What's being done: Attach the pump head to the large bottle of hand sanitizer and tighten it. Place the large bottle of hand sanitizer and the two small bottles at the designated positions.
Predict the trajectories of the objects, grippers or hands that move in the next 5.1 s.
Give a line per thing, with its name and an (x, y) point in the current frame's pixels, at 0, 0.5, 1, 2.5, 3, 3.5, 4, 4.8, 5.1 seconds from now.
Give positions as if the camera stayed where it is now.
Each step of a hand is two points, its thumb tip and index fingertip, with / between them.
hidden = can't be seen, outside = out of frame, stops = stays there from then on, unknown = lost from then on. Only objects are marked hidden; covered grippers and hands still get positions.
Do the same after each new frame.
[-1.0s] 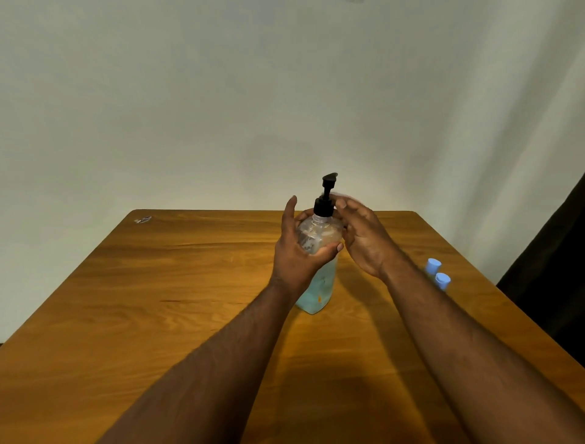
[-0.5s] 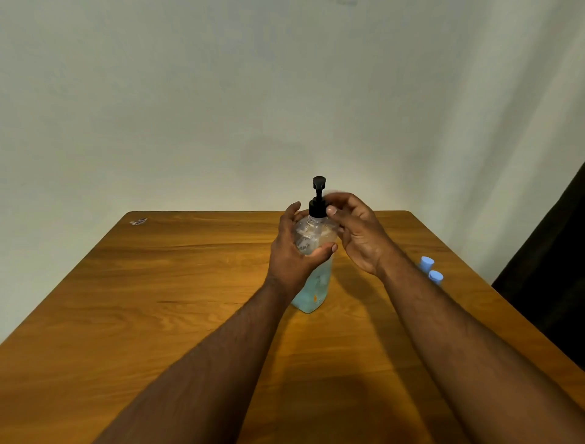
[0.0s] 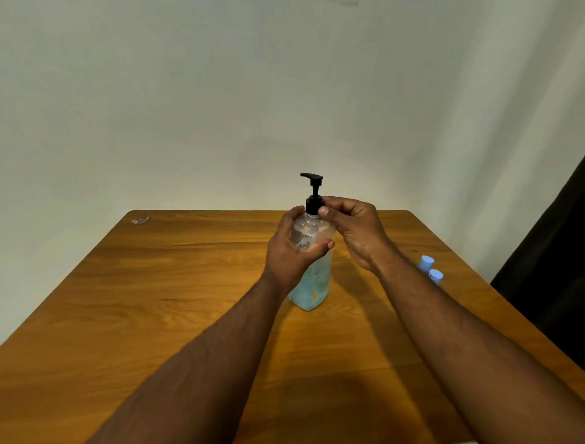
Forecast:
large clear sanitizer bottle: (312, 261) (314, 261) (314, 262) (222, 228) (165, 203) (157, 203) stops
black pump head: (314, 194) (323, 193) (318, 192) (215, 160) (146, 150) (137, 145) (137, 145) hidden hidden
small bottle with blue cap: (434, 278) (434, 278) (434, 278) (434, 278) (434, 278) (434, 278) (434, 278) (434, 278) (462, 279)
left hand: (330, 243)/(305, 211) (334, 248)/(312, 214) (331, 250)/(309, 213) (191, 262)/(160, 220) (152, 215)/(132, 193) (127, 218)/(110, 204) (198, 264)/(187, 244) (401, 293)/(398, 264) (424, 285)/(411, 253)
right hand: (319, 211)/(316, 202) (297, 209)/(313, 208) (292, 204)/(322, 200) (196, 248)/(206, 215) (153, 204)/(158, 178) (168, 221)/(185, 200) (240, 295)/(252, 266) (420, 297)/(436, 284) (425, 292)/(428, 281)

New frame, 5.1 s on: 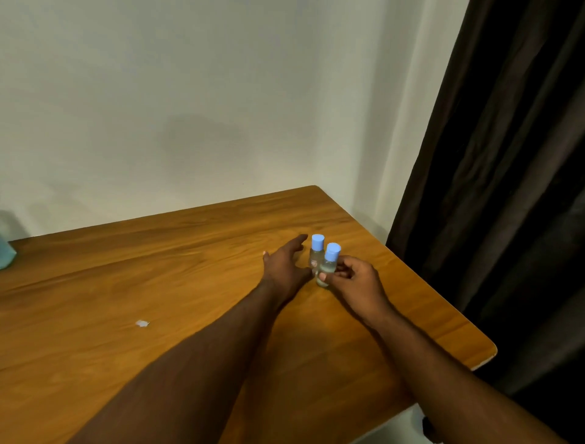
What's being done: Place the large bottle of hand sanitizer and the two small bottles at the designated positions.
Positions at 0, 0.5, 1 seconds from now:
small bottle with blue cap: (316, 254) (292, 200) (273, 185)
small bottle with blue cap: (328, 265) (314, 202) (292, 182)
left hand: (319, 268)/(305, 235) (295, 211)/(290, 199) (278, 195)/(271, 189)
right hand: (319, 276)/(322, 262) (307, 211)/(310, 203) (286, 188)/(291, 183)

